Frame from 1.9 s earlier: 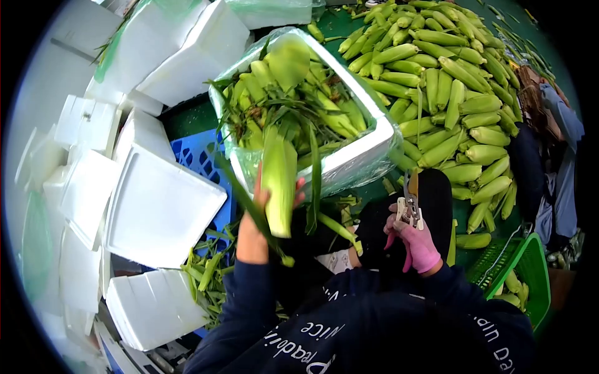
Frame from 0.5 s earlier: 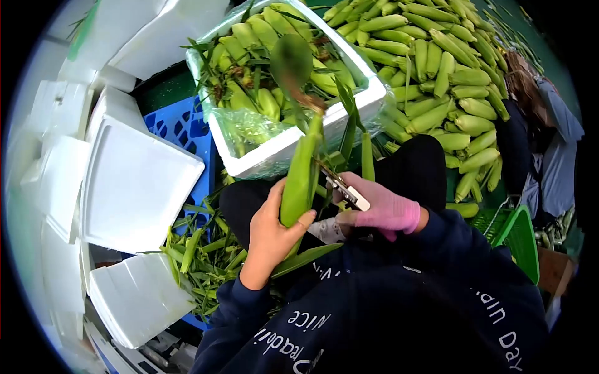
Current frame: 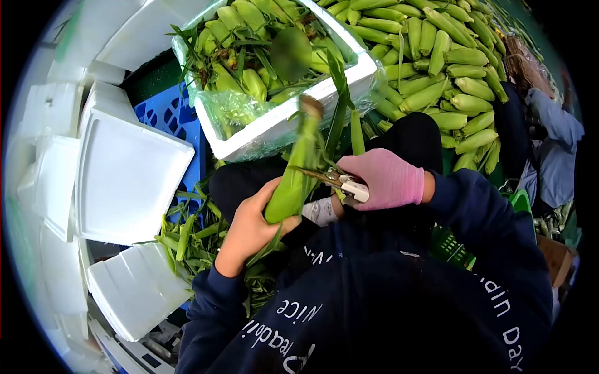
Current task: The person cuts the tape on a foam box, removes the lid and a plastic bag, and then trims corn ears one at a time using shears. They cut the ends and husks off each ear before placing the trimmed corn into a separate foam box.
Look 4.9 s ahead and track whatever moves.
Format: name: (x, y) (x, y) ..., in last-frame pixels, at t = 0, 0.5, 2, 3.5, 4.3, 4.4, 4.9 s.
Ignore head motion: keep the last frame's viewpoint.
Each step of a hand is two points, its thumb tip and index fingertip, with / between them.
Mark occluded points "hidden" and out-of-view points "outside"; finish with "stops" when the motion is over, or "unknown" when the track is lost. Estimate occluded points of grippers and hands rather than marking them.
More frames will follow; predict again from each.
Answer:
pruning shears with pink handles: (343, 182) (310, 184) (352, 165) (511, 94) (341, 150) (336, 144) (287, 165)
green corn ear: (294, 176) (222, 166) (273, 196) (487, 31) hidden hidden hidden
green corn ear: hidden hidden hidden (307, 51) (271, 144) (280, 141) (225, 207)
left hand: (296, 221)/(288, 181) (180, 176)/(200, 156) (295, 202)/(263, 169) (314, 56)/(298, 61) (280, 165)/(270, 154) (286, 182)/(268, 165) (220, 211)/(238, 195)
right hand: (351, 198)/(349, 178) (311, 201)/(309, 161) (328, 203)/(323, 182) (507, 90)/(496, 72) (342, 181)/(338, 134) (334, 179)/(330, 137) (291, 194)/(281, 172)

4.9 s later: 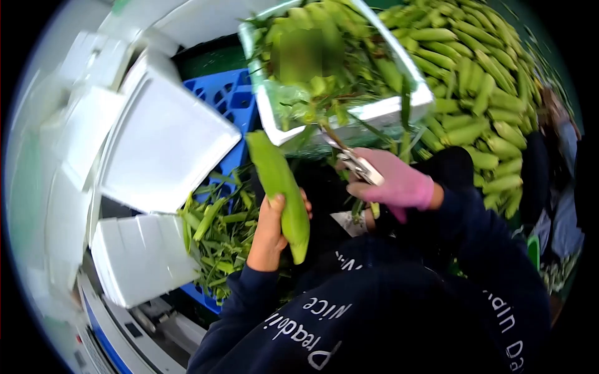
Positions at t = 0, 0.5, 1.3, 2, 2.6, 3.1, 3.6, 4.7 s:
pruning shears with pink handles: (356, 164) (341, 182) (352, 153) (420, 123) (411, 158) (428, 166) (532, 138) (358, 166)
green corn ear: (280, 192) (290, 167) (282, 189) (240, 189) (374, 182) (396, 177) (491, 121) hidden
left hand: (277, 194)/(293, 184) (261, 168)/(284, 153) (280, 182)/(290, 171) (214, 190)/(241, 167) (375, 201)/(370, 157) (390, 179)/(389, 154) (281, 67)/(276, 67) (299, 159)/(314, 151)
right hand: (354, 190)/(346, 169) (332, 192)/(342, 156) (339, 171)/(337, 151) (402, 142)/(405, 113) (406, 184)/(393, 174) (413, 184)/(406, 170) (526, 139)/(518, 135) (357, 198)/(351, 151)

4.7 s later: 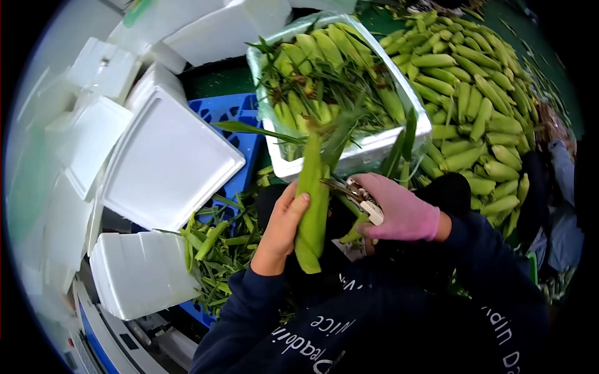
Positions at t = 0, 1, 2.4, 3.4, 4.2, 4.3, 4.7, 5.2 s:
pruning shears with pink handles: (361, 199) (364, 224) (459, 181) (386, 220) (346, 212) (344, 205) (337, 235) (387, 230)
green corn ear: (312, 201) (298, 203) (477, 143) hidden hidden hidden hidden hidden
green corn ear: (299, 110) (299, 110) (327, 110) (327, 246) (276, 184) (283, 189) (276, 203) (286, 246)
left hand: (307, 192)/(320, 184) (253, 193)/(274, 185) (324, 104)/(307, 90) (315, 236)/(340, 229) (242, 184)/(260, 168) (253, 194)/(265, 175) (251, 192)/(273, 179) (277, 224)/(313, 215)
right hand: (360, 229)/(355, 185) (358, 239)/(361, 202) (451, 194)/(446, 168) (383, 245)/(384, 229) (336, 227)/(345, 189) (327, 222)/(341, 185) (332, 261)/(325, 244) (394, 228)/(380, 225)

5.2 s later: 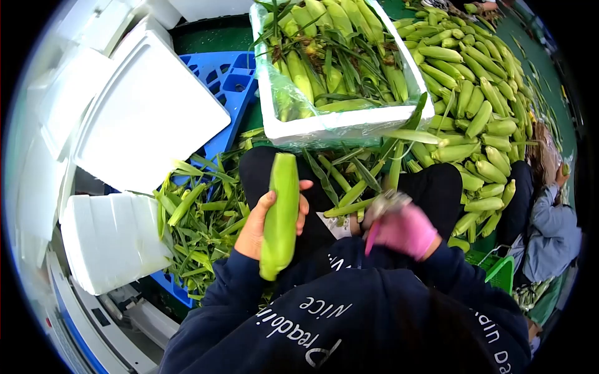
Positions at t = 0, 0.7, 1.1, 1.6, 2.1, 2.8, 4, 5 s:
pruning shears with pink handles: (386, 208) (396, 181) (448, 174) (516, 148) (455, 198) (403, 184) (352, 200) (377, 204)
green corn ear: (280, 215) (347, 203) (387, 192) (522, 118) hidden hidden hidden hidden
green corn ear: (299, 77) (299, 77) (299, 77) (299, 77) (299, 71) (351, 178) (244, 165) (257, 204)
left hand: (270, 188)/(308, 183) (350, 225)/(345, 182) (377, 213)/(383, 167) (315, 91)/(312, 72) (317, 89)/(304, 55) (347, 181)/(353, 174) (205, 152)/(227, 144) (232, 176)/(272, 152)
right hand: (394, 206)/(378, 201) (374, 205)/(371, 191) (422, 193)/(418, 172) (511, 151)/(506, 138) (444, 206)/(441, 190) (398, 211)/(395, 178) (346, 220)/(352, 180) (379, 240)/(354, 212)

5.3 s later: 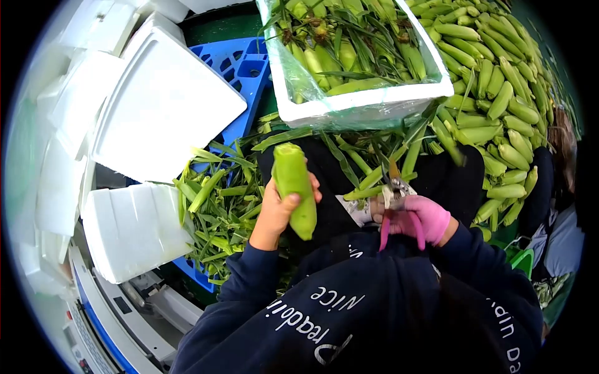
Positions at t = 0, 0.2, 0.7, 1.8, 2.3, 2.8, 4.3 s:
pruning shears with pink handles: (395, 194) (414, 157) (441, 158) (501, 163) (459, 157) (458, 170) (405, 194)
green corn ear: (294, 189) (337, 187) (397, 175) (530, 132) hidden hidden hidden
green corn ear: hidden hidden (338, 54) (338, 54) (305, 47) (330, 51) (355, 197)
left hand: (297, 193)/(302, 157) (345, 206)/(330, 161) (351, 165)/(362, 156) (378, 169)/(383, 150) (311, 56)/(295, 42) (291, 53)/(305, 46) (343, 207)/(369, 193)
right hand: (395, 203)/(385, 197) (394, 181)/(387, 174) (419, 186)/(407, 167) (491, 162)/(487, 149) (448, 164)/(444, 150) (450, 182)/(443, 164) (401, 217)/(389, 175)

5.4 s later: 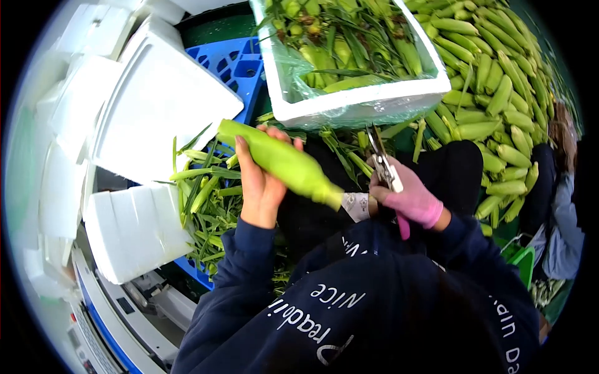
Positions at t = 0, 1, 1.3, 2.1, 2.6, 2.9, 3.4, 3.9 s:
pruning shears with pink handles: (385, 168) (393, 186) (409, 155) (503, 131) (514, 137) (479, 179) (425, 170) (413, 183)
green corn ear: (281, 162) (292, 169) (338, 181) (444, 132) hidden hidden hidden hidden
green corn ear: hidden hidden hidden hidden hidden (305, 42) (324, 80) (299, 77)
left hand: (237, 135)/(264, 130) (306, 179)/(296, 148) (359, 180)/(336, 148) (364, 112)/(355, 90) (327, 45)/(315, 48) (296, 11)/(310, 17) (287, 117)/(308, 113) (276, 86)/(287, 99)
right hand: (374, 192)/(369, 170) (388, 214)/(378, 202) (378, 187)/(379, 169) (488, 134)/(478, 132) (505, 140)/(500, 131) (468, 179)/(467, 168) (418, 189)/(414, 179) (396, 199)/(394, 186)

